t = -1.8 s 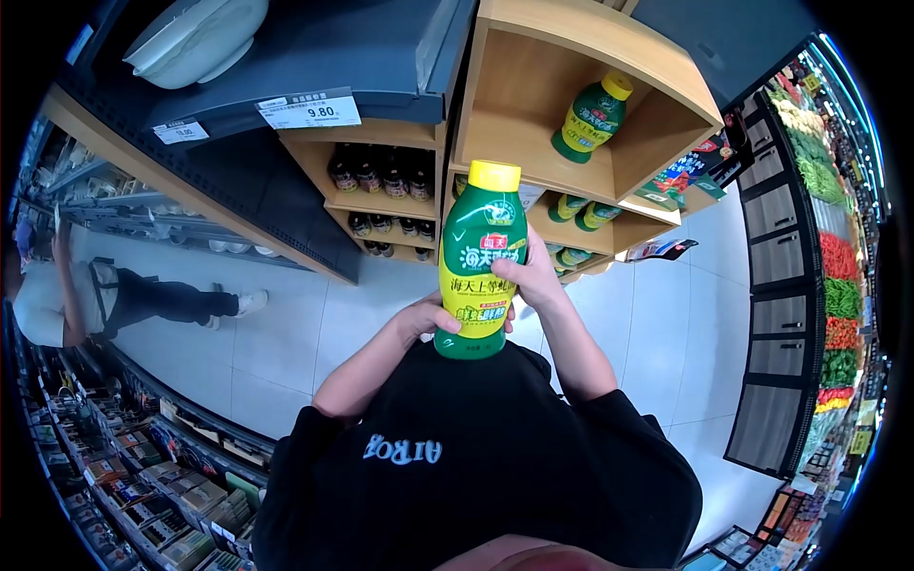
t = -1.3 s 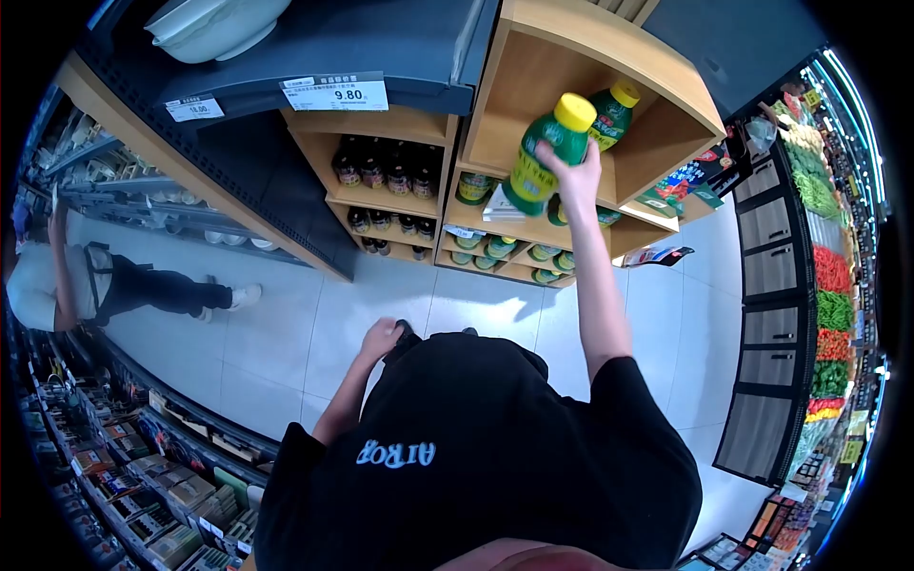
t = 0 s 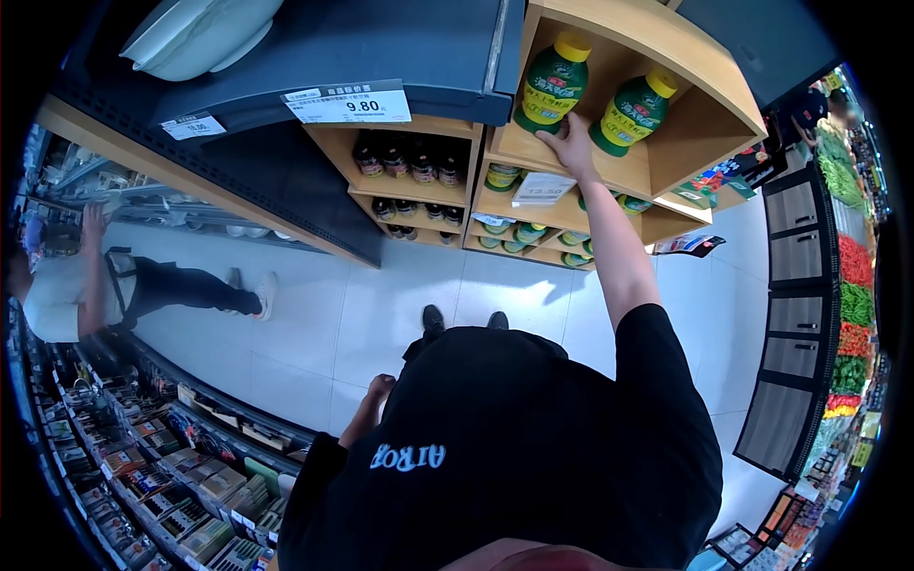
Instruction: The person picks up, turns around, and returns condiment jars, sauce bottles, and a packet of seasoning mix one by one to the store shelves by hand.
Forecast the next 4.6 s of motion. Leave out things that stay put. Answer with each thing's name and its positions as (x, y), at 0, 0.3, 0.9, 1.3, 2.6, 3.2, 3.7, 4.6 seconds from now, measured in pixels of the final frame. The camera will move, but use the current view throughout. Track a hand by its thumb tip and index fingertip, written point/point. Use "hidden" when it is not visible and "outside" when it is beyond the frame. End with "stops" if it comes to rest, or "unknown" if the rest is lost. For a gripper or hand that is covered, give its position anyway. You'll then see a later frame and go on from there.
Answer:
green oyster sauce bottle with yellow cap: (553, 86) (553, 83) (521, 122) stops
soybean paste jar with red and yellow label: (424, 164) (424, 164) (424, 164) (424, 164) (414, 155) (366, 225) (351, 236) (381, 258)
left hand: (393, 379)/(393, 386) (402, 354)/(401, 355) (380, 355)/(379, 357) (362, 367)/(364, 371) (357, 344)/(361, 345) (380, 250)/(362, 215) (345, 277)/(362, 238) (391, 326)/(388, 247)
right hand: (540, 134)/(557, 116) (542, 131)/(561, 115) (536, 377)/(541, 372) (527, 313)/(538, 316) (405, 178)/(407, 152) (361, 223)/(357, 194) (329, 223)/(347, 188) (405, 198)/(370, 190)

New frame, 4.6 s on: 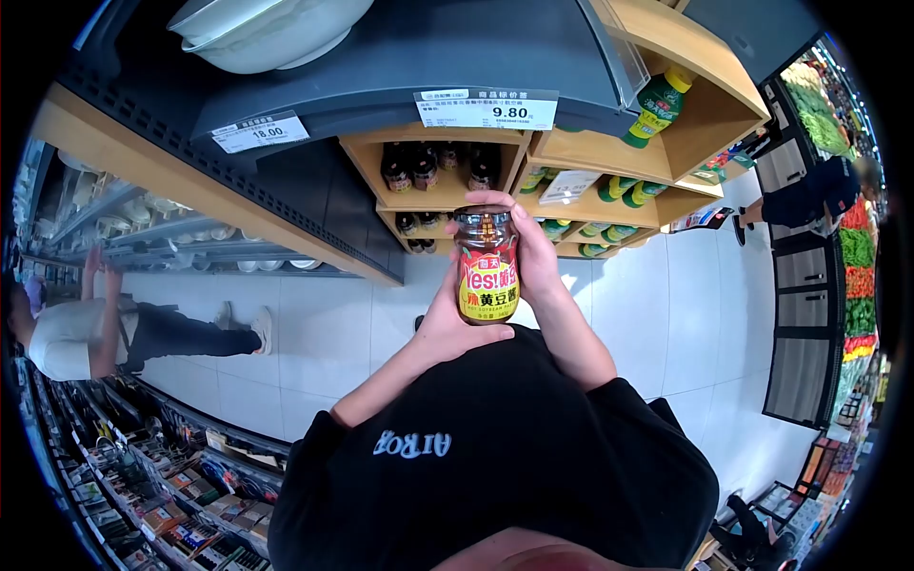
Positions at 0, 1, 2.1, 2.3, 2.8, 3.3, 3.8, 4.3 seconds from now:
soybean paste jar with red and yellow label: (487, 266) (484, 272) (471, 273) (475, 272) (479, 267) (479, 282) (489, 267) (475, 277)
left hand: (510, 330)/(485, 255) (508, 332)/(481, 265) (492, 332)/(467, 267) (495, 331)/(471, 267) (498, 329)/(473, 262) (462, 341)/(499, 289) (449, 263)/(505, 278) (449, 273)/(489, 272)
right hand: (519, 204)/(472, 198) (515, 207)/(472, 209) (494, 208)/(453, 213) (498, 208)/(459, 211) (513, 207)/(478, 203) (538, 245)/(474, 200) (517, 233)/(483, 195) (500, 204)/(462, 216)

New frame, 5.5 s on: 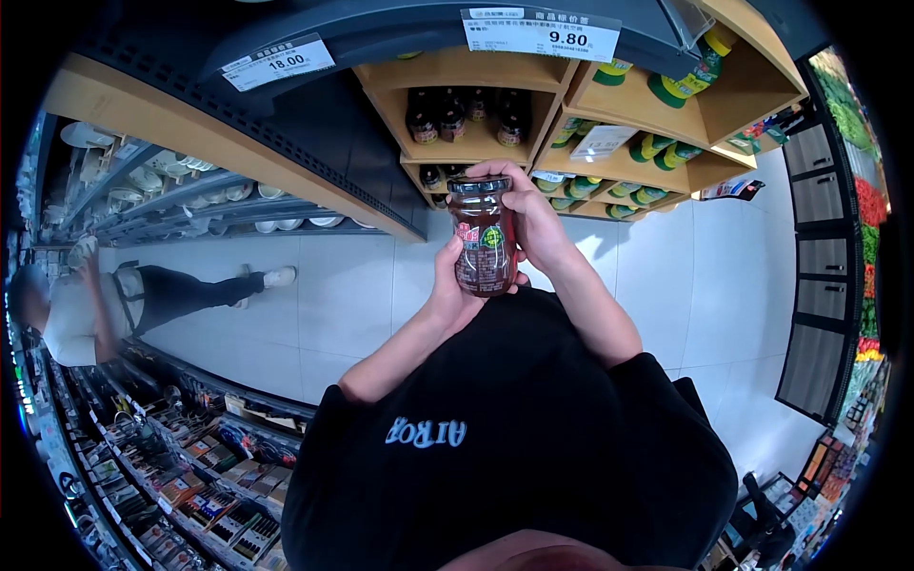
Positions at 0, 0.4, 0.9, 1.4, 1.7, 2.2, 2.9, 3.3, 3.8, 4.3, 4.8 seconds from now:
soybean paste jar with red and yellow label: (484, 237) (487, 233) (477, 233) (483, 235) (482, 232) (475, 239) (476, 250) (487, 254) (502, 237) (499, 224) (518, 223)
left hand: (449, 228)/(507, 229) (454, 223)/(511, 223) (434, 214)/(512, 228) (437, 208)/(517, 237) (436, 207)/(515, 230) (432, 214)/(510, 233) (439, 221)/(513, 247) (451, 229)/(524, 256) (476, 239)/(518, 234) (513, 278)/(470, 220) (515, 286)/(497, 229)
right hand: (505, 200)/(476, 176) (518, 193)/(480, 169) (511, 203)/(481, 167) (514, 203)/(473, 161) (510, 197)/(472, 160) (502, 198)/(462, 167) (508, 212)/(471, 176) (534, 217)/(485, 186) (506, 199)/(492, 167) (519, 179)/(499, 152) (566, 184)/(524, 152)

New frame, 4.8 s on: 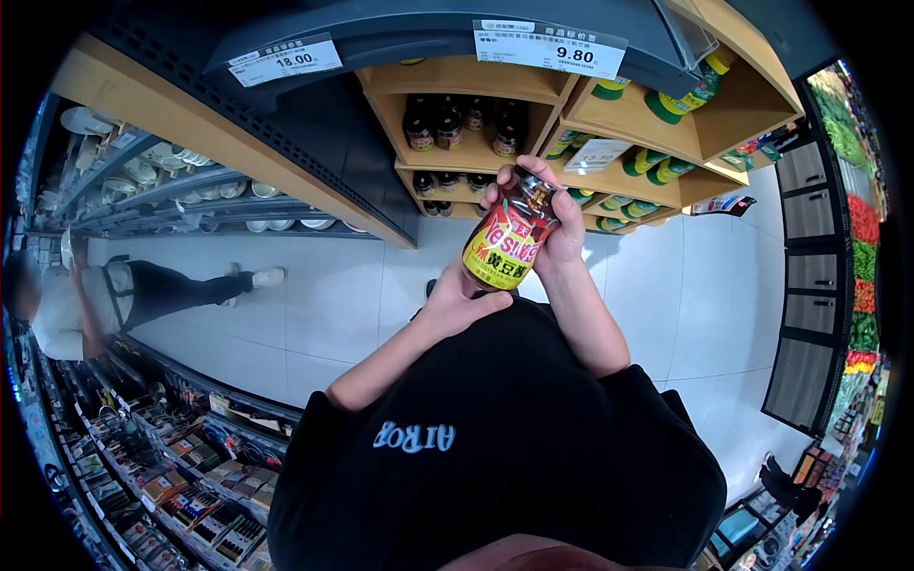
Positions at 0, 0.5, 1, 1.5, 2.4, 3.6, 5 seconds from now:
soybean paste jar with red and yellow label: (511, 233) (486, 231) (454, 234) (480, 150) (480, 124) (474, 132) (474, 132)
left hand: (508, 295)/(491, 238) (489, 274)/(471, 229) (442, 265)/(432, 246) (346, 378)/(348, 382) (373, 365)/(380, 367) (400, 288)/(400, 292) (440, 364)/(438, 367)
right hand: (563, 196)/(522, 163) (499, 237)/(494, 179) (451, 240)/(456, 210) (468, 163)/(485, 132) (465, 138)/(468, 106) (543, 411)/(545, 420) (588, 364)/(589, 369)

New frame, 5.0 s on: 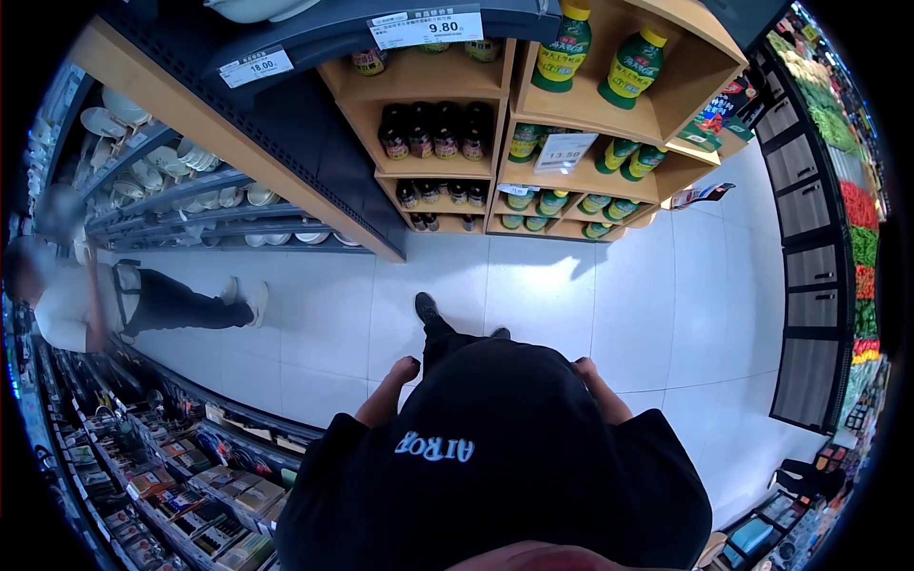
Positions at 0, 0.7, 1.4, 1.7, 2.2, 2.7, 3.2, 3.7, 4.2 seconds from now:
left hand: (418, 363)/(417, 367) (401, 341)/(400, 342) (394, 328)/(393, 327) (388, 332)/(389, 333) (370, 307)/(368, 314) (226, 260)/(259, 271) (254, 253)/(286, 271) (258, 258)/(288, 279) (274, 262)/(314, 273)
right hand: (570, 362)/(572, 368) (526, 326)/(532, 329) (514, 322)/(523, 328) (512, 320)/(520, 326) (516, 319)/(525, 324) (526, 331)/(534, 334) (529, 334)/(537, 340) (529, 334)/(537, 341) (517, 272)/(523, 275)

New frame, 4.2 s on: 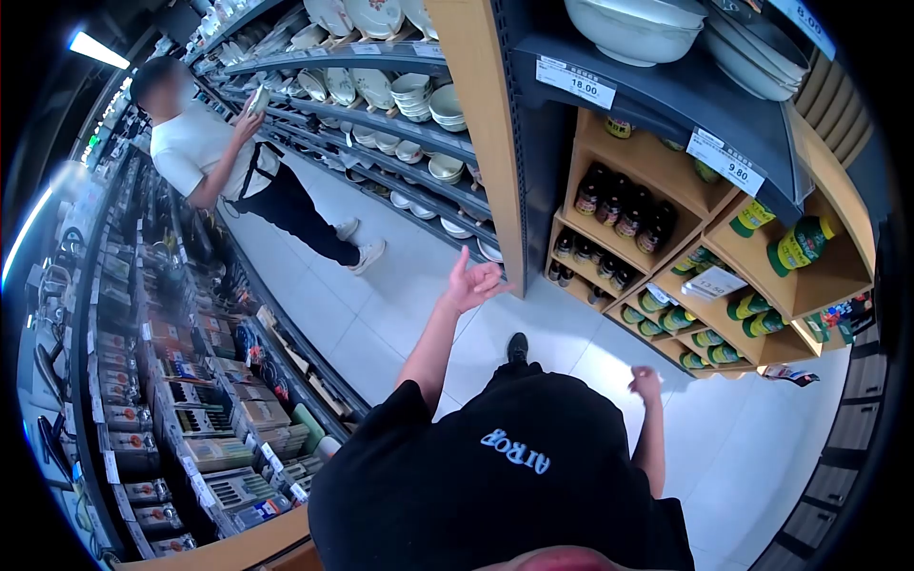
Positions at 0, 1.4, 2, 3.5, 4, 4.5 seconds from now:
left hand: (458, 244)/(492, 277) (542, 361)/(543, 399) (580, 405)/(575, 412) (445, 233)/(460, 253) (549, 390)/(541, 395) (604, 377)/(601, 380)
right hand: (632, 367)/(633, 372) (582, 411)/(597, 424) (579, 411)/(590, 416) (639, 426)/(631, 439) (668, 434)/(666, 442) (694, 409)/(692, 416)

